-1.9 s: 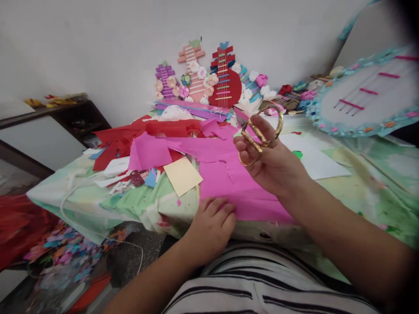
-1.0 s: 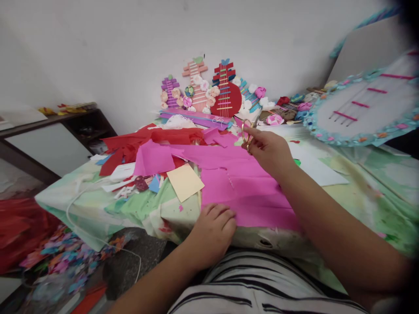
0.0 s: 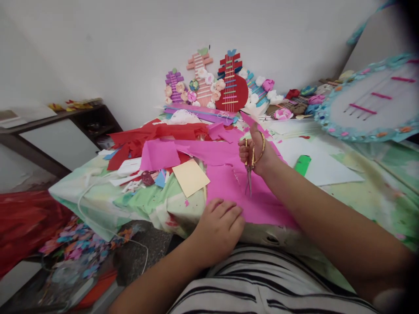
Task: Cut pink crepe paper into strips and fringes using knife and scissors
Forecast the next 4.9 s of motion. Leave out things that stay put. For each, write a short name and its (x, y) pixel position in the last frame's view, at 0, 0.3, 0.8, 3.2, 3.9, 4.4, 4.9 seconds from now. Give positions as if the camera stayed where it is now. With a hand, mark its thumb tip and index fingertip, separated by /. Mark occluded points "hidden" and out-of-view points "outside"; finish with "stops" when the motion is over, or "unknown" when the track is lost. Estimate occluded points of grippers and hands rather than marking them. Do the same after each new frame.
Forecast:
gold-handled scissors: (251, 163) (246, 163) (242, 171) (244, 184) (245, 184) (246, 187) (246, 190)
large pink crepe paper sheet: (255, 190) (255, 190) (255, 190) (252, 196) (254, 198) (255, 200) (255, 202)
right hand: (252, 121)/(243, 144) (244, 128)/(238, 147) (233, 137)/(233, 155) (232, 154)/(236, 166) (234, 149)/(236, 166) (234, 153)/(235, 168) (233, 157)/(236, 170)

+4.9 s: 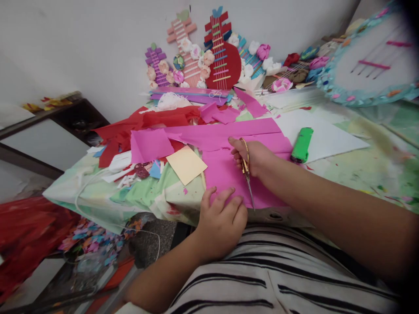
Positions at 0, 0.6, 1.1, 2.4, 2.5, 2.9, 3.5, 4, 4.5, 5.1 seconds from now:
gold-handled scissors: (247, 171) (252, 131) (275, 115) (240, 118) (238, 118) (245, 114) (225, 148) (225, 136) (224, 113) (228, 82)
large pink crepe paper sheet: (257, 182) (260, 170) (266, 161) (241, 153) (242, 153) (252, 157) (256, 164) (256, 163) (257, 157) (259, 157)
small pink crepe paper piece: hidden hidden hidden (216, 119) (210, 120) (214, 137) (205, 138) (212, 142) (213, 131) (216, 116)
pale yellow paper square: (187, 165) (187, 165) (187, 165) (187, 165) (187, 165) (187, 165) (187, 165) (186, 159) (178, 165) (178, 165)
left hand: (241, 211)/(244, 209) (242, 211)/(245, 210) (228, 131)/(221, 140) (213, 106)/(209, 109) (222, 149)/(216, 143) (249, 198)/(239, 173) (218, 163)/(205, 153) (200, 174)/(195, 164) (186, 183)/(185, 183) (216, 140)/(204, 125)
right hand: (229, 138)/(234, 151) (266, 66)/(247, 101) (252, 91)/(261, 108) (226, 119)/(231, 111) (226, 119)/(231, 112) (220, 109)/(237, 110) (225, 149)/(224, 140) (221, 136)/(226, 133) (222, 119)/(227, 117) (224, 94)/(229, 84)

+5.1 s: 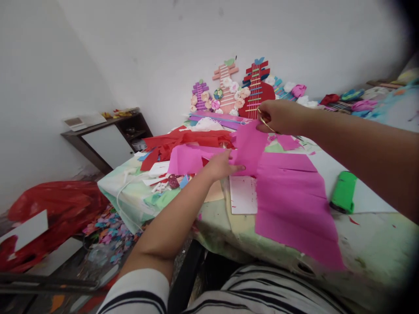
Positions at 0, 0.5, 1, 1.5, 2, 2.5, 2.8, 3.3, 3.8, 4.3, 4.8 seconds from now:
gold-handled scissors: (266, 121) (264, 116) (260, 111) (262, 107) (259, 103) (282, 108) (293, 171) (306, 155) (287, 154) (274, 157) (272, 159)
large pink crepe paper sheet: (288, 194) (289, 192) (287, 193) (288, 194) (288, 194) (289, 192) (290, 197) (289, 192) (283, 195) (274, 195) (272, 196)
small pink crepe paper piece: (249, 147) (249, 146) (247, 143) (246, 139) (245, 137) (248, 150) (242, 143) (245, 143) (240, 142) (237, 146) (238, 146)
left hand: (246, 168)/(235, 152) (245, 183)/(242, 167) (238, 173)/(238, 174) (239, 171)/(237, 171) (242, 167)/(238, 169) (244, 150)/(243, 149) (236, 140)/(237, 139) (240, 138)/(240, 136) (235, 138)/(234, 136) (232, 139)/(231, 138) (232, 139)/(231, 139)
right hand: (261, 130)/(267, 123) (260, 125)/(268, 118) (256, 122)/(263, 115) (255, 118)/(265, 111) (255, 114)/(264, 106) (264, 120)/(288, 112) (280, 172)/(298, 165) (290, 122)/(295, 137) (332, 123)/(310, 140) (299, 138)/(288, 148) (296, 140)/(286, 151)

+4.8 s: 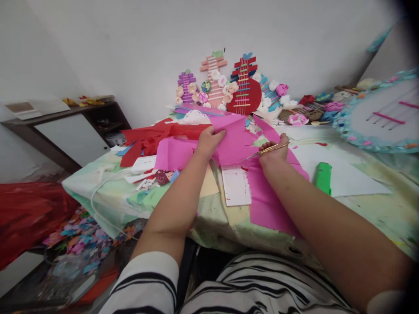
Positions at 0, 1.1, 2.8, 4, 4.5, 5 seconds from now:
gold-handled scissors: (262, 153) (260, 154) hidden (280, 163) (271, 160) (269, 158)
large pink crepe paper sheet: (263, 188) (262, 189) (276, 168) (283, 183) stops

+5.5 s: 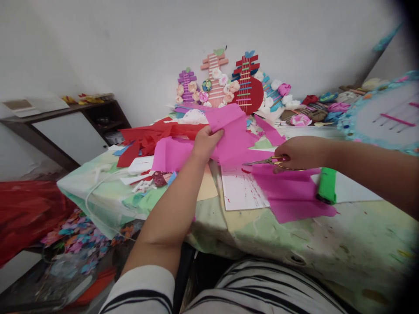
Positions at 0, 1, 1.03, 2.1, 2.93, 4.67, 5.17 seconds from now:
gold-handled scissors: (272, 160) (260, 162) (260, 162) (256, 162) (244, 163) hidden (361, 163)
large pink crepe paper sheet: (287, 186) (285, 187) (285, 188) (286, 187) (286, 190) (262, 181) (266, 179)
small pink crepe paper piece: (230, 133) (227, 130) (227, 131) (229, 129) (226, 128) (244, 132) (238, 134)
left hand: (223, 131)/(222, 131) (220, 129)/(219, 127) (219, 129)/(219, 127) (220, 128)/(220, 126) (218, 126)/(218, 125) (248, 119)/(244, 116) (249, 154)/(243, 149)
right hand: (274, 171)/(287, 164) (260, 171)/(270, 166) (259, 171)/(270, 166) (256, 172)/(268, 165) (243, 174)/(255, 165) unknown

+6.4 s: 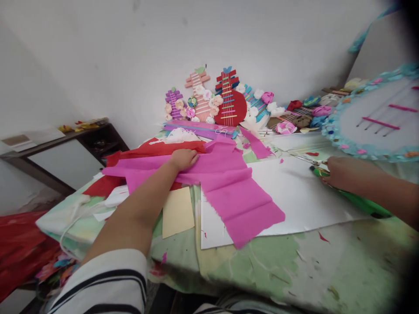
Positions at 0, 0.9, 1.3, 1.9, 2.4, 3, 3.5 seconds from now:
gold-handled scissors: (318, 166) (250, 214) (215, 174) (210, 169) (220, 153) (281, 172) (281, 172)
green utility knife: (357, 200) (330, 210) (330, 210) (330, 210) (330, 210) (335, 180) (340, 152)
large pink crepe paper sheet: (226, 183) (225, 194) (232, 203) (232, 205) (228, 203) (231, 187) (231, 188)
left hand: (199, 156)/(195, 158) (228, 260)/(222, 234) (230, 274)/(222, 227) (232, 282)/(225, 229) (228, 284)/(222, 229) (251, 232)/(248, 199) (251, 230)/(246, 203)
right hand: (324, 176)/(330, 175) (253, 221)/(253, 217) (214, 185)/(222, 178) (205, 178)/(215, 173) (215, 161)/(224, 156) (294, 169)/(306, 168) (331, 137)/(313, 136)

